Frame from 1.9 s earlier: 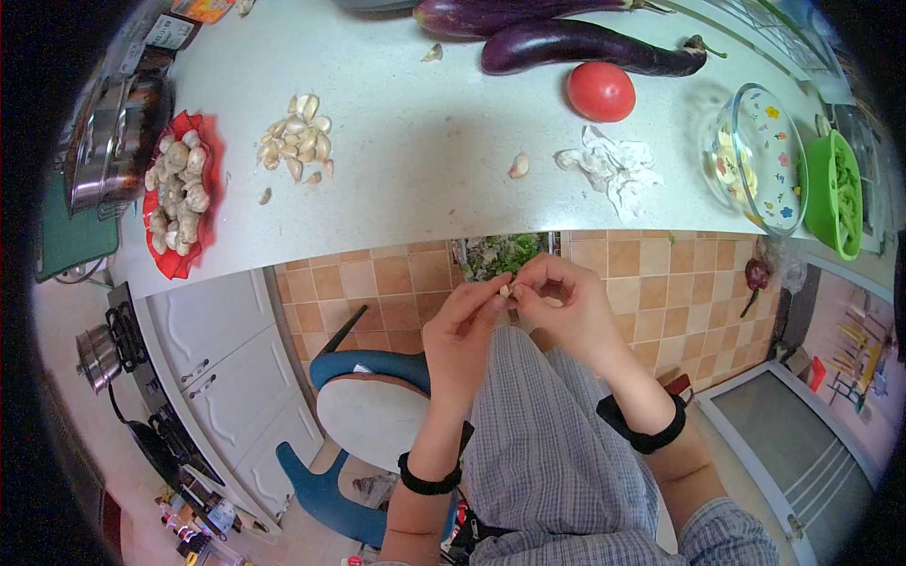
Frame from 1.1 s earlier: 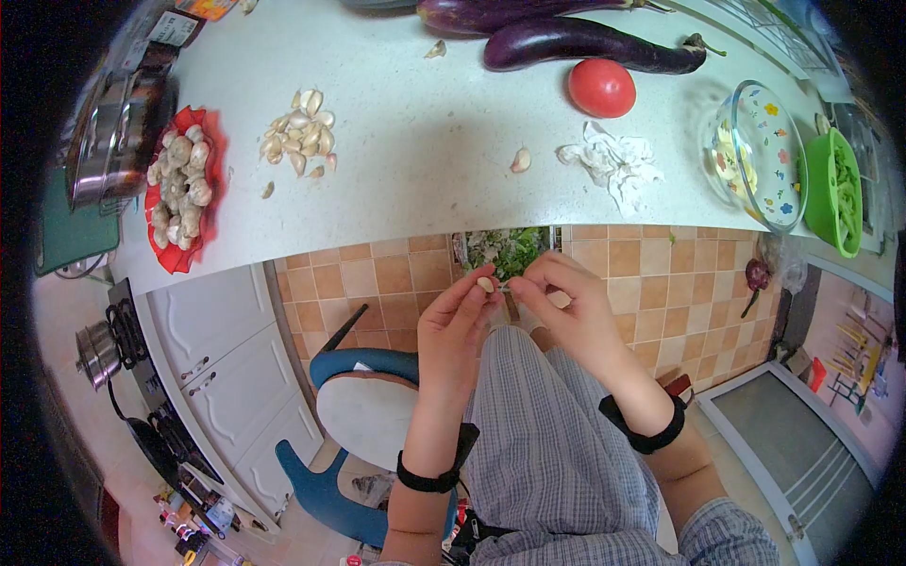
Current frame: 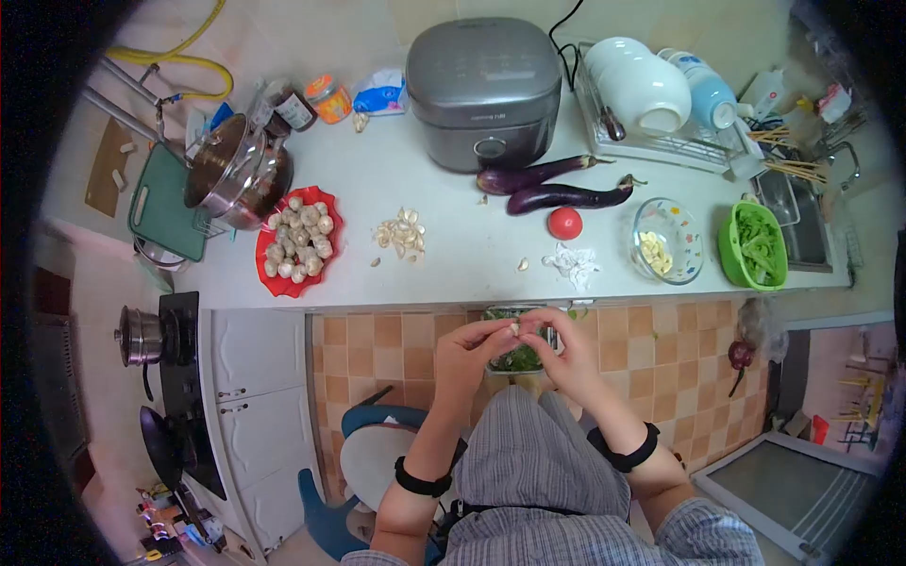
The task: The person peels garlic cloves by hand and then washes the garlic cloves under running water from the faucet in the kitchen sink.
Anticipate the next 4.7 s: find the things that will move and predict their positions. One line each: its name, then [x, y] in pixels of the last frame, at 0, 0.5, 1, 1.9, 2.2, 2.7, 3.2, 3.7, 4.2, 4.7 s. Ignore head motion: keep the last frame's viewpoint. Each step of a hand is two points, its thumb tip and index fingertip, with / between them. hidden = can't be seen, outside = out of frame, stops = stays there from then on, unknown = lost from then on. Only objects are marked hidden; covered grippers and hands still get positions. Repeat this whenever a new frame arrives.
small garlic clove: [514, 328] [512, 330] [487, 339] [551, 314] [561, 302] [548, 306] [537, 306] [536, 311] [522, 320] [493, 330]
left hand: [506, 331]/[509, 325] [503, 334]/[509, 322] [480, 346]/[482, 333] [543, 326]/[544, 313] [549, 315]/[552, 302] [536, 317]/[535, 305] [526, 315]/[524, 306] [526, 320]/[526, 313] [517, 327]/[511, 319] [488, 338]/[484, 332]
right hand: [527, 338]/[526, 317] [528, 346]/[532, 340] [498, 343]/[494, 332] [561, 321]/[554, 310] [571, 308]/[560, 296] [556, 311]/[545, 295] [547, 309]/[536, 300] [546, 313]/[539, 306] [536, 322]/[532, 314] [505, 338]/[506, 327]

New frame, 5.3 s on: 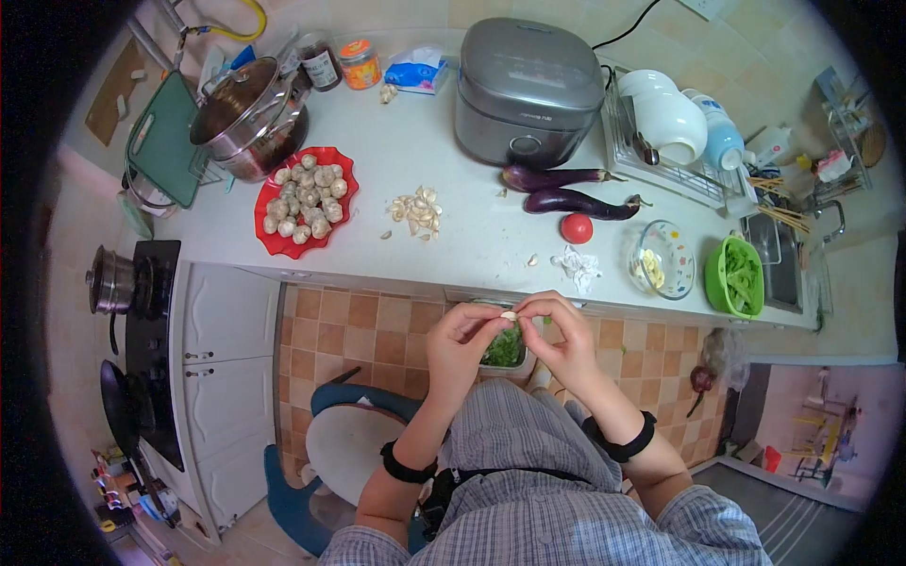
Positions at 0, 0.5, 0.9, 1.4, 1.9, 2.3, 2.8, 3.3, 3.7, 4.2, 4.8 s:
small garlic clove: [508, 316] [512, 320] [542, 315] [594, 300] [674, 263] hidden hidden hidden hidden hidden hidden
plump garlic clove: [532, 260] [532, 260] [532, 260] [532, 260] [532, 260] [535, 261] [537, 262] [526, 295] [497, 304] [495, 312] [504, 304]
left hand: [500, 321]/[498, 313] [507, 324]/[505, 309] [532, 323]/[540, 311] [589, 305]/[587, 298] [671, 275]/[672, 260] [586, 275]/[576, 263] [539, 264]/[537, 258] [529, 304]/[524, 294] [489, 317]/[490, 312] [483, 320]/[490, 313] [499, 318]/[500, 309]
right hand: [526, 325]/[528, 317] [529, 330]/[535, 291] [558, 318]/[570, 281] [602, 308]/[608, 285] [610, 343]/[607, 340] [588, 356]/[585, 351] [569, 332]/[562, 335] [541, 301]/[530, 295] [511, 311]/[497, 306] [507, 322]/[494, 312] [522, 318]/[514, 307]

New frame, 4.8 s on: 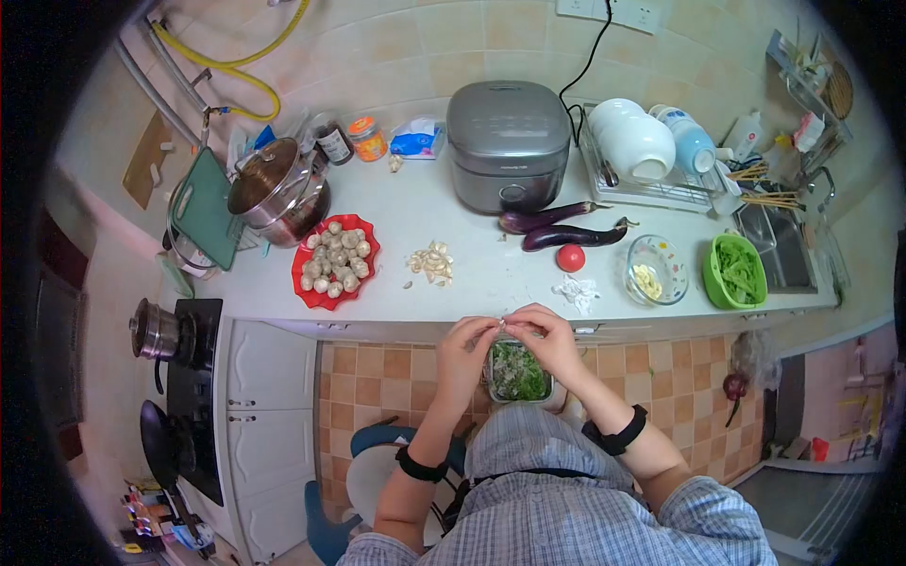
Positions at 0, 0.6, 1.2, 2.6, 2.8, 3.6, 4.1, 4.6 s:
plump garlic clove: [501, 323] [514, 326] [522, 337] [517, 349] [505, 347] [494, 356] [494, 361] [514, 362]
left hand: [493, 330]/[494, 324] [510, 333]/[510, 326] [516, 344]/[515, 337] [504, 352]/[502, 350] [493, 352]/[492, 348] [482, 359]/[483, 355] [484, 365]/[480, 362] [505, 365]/[502, 363]
right hand: [513, 329]/[506, 321] [522, 328]/[518, 325] [528, 342]/[526, 337] [512, 349]/[512, 345] [505, 345]/[504, 343] [496, 358]/[492, 352] [496, 359]/[492, 358] [518, 361]/[514, 363]

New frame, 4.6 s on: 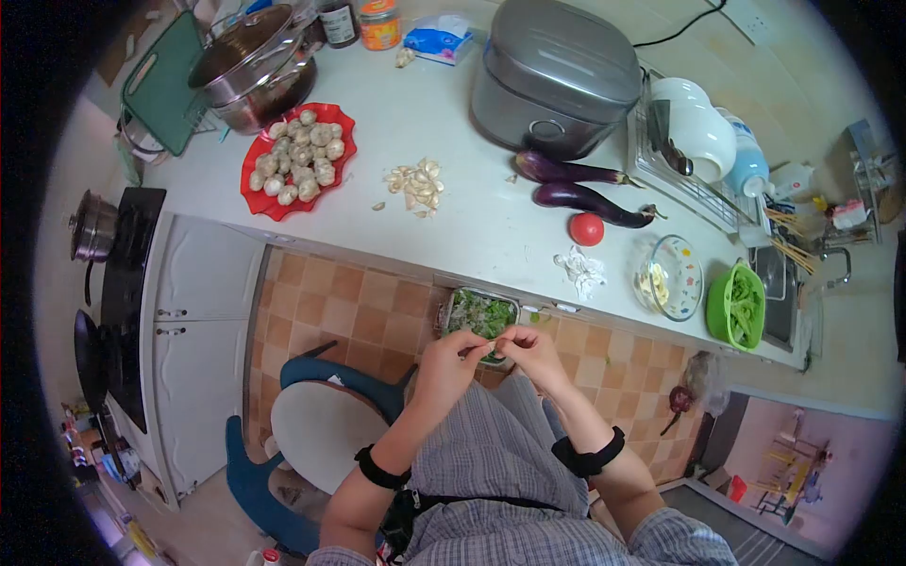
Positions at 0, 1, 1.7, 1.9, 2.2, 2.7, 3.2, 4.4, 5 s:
plump garlic clove: [494, 342] [525, 333] [518, 330] [512, 323] [511, 319] [521, 331] [520, 325] [518, 316] [513, 318]
left hand: [486, 349]/[481, 345] [514, 332]/[525, 328] [517, 335]/[519, 325] [510, 332]/[514, 323] [506, 320]/[510, 313] [509, 329]/[514, 324] [510, 326]/[515, 324] [516, 321]/[517, 302] [510, 326]/[513, 310]
right hand: [500, 344]/[495, 345] [537, 341]/[543, 334] [529, 342]/[536, 334] [530, 345]/[536, 337] [534, 336]/[533, 328] [535, 338]/[527, 337] [539, 331]/[532, 331] [536, 322]/[528, 317] [525, 330]/[524, 318]

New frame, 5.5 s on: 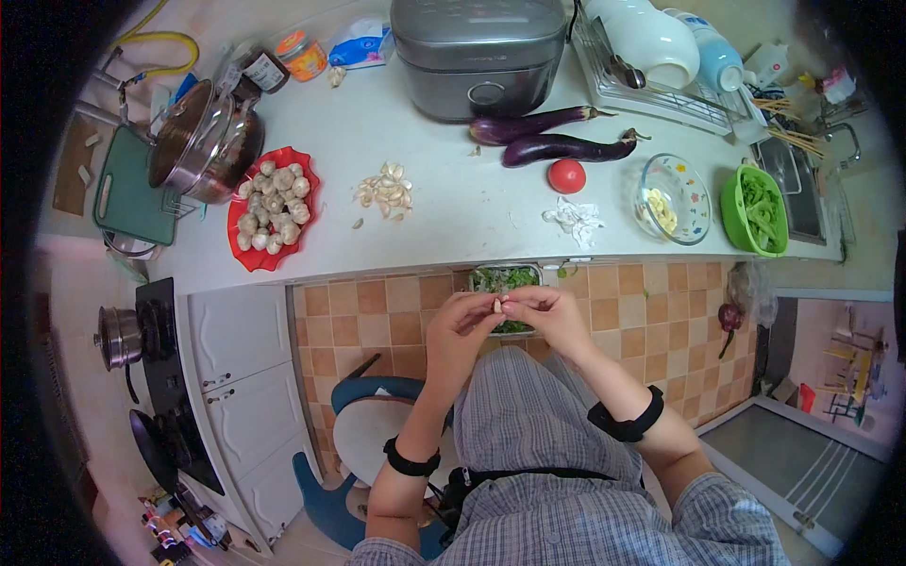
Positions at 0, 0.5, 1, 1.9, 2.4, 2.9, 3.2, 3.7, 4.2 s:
plump garlic clove: [497, 306] [479, 316] [458, 321] [441, 321] [448, 328] [468, 346] stops
left hand: [499, 317]/[495, 297] [475, 327]/[476, 310] [451, 333]/[452, 319] [431, 335]/[428, 316] [442, 341]/[438, 322] [466, 360]/[467, 345] [466, 353]/[465, 339] stops
right hand: [510, 307]/[503, 300] [492, 314]/[486, 309] [468, 326]/[467, 316] [453, 310]/[443, 310] [460, 335]/[457, 321] [477, 344]/[480, 336] [482, 341]/[483, 335] [495, 335]/[477, 339] [513, 333]/[507, 321]

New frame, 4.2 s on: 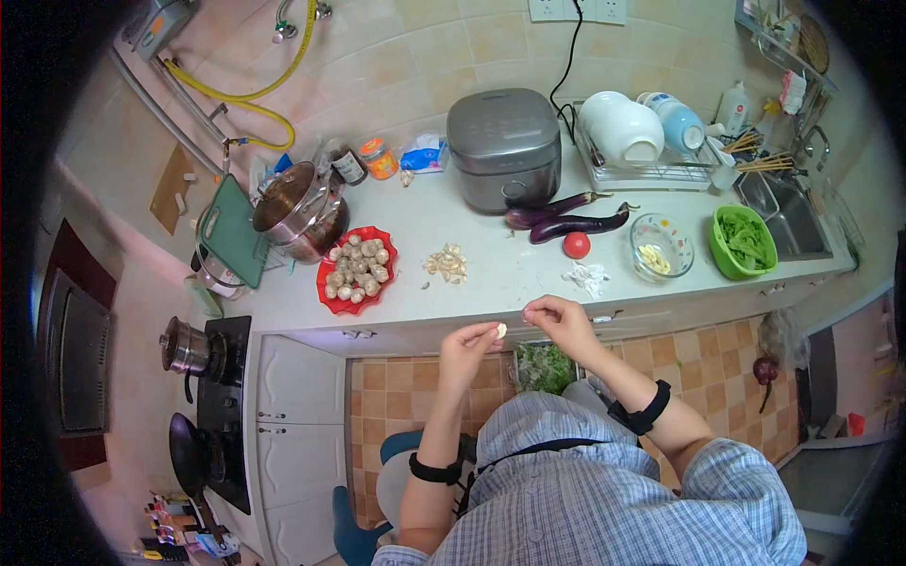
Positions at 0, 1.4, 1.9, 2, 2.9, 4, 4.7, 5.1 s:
plump garlic clove: [501, 330] [514, 347] [506, 335] [500, 331] [500, 333] [501, 320] [516, 318] [513, 313]
left hand: [495, 331]/[499, 324] [508, 346]/[505, 344] [497, 337]/[499, 329] [494, 333]/[498, 324] [493, 334]/[499, 325] [497, 328]/[494, 314] [513, 329]/[509, 317] [511, 320]/[513, 308]
right hand: [528, 315]/[524, 311] [521, 342]/[520, 343] [519, 334]/[511, 336] [517, 335]/[512, 335] [511, 329]/[506, 323] [524, 319]/[520, 310] stops

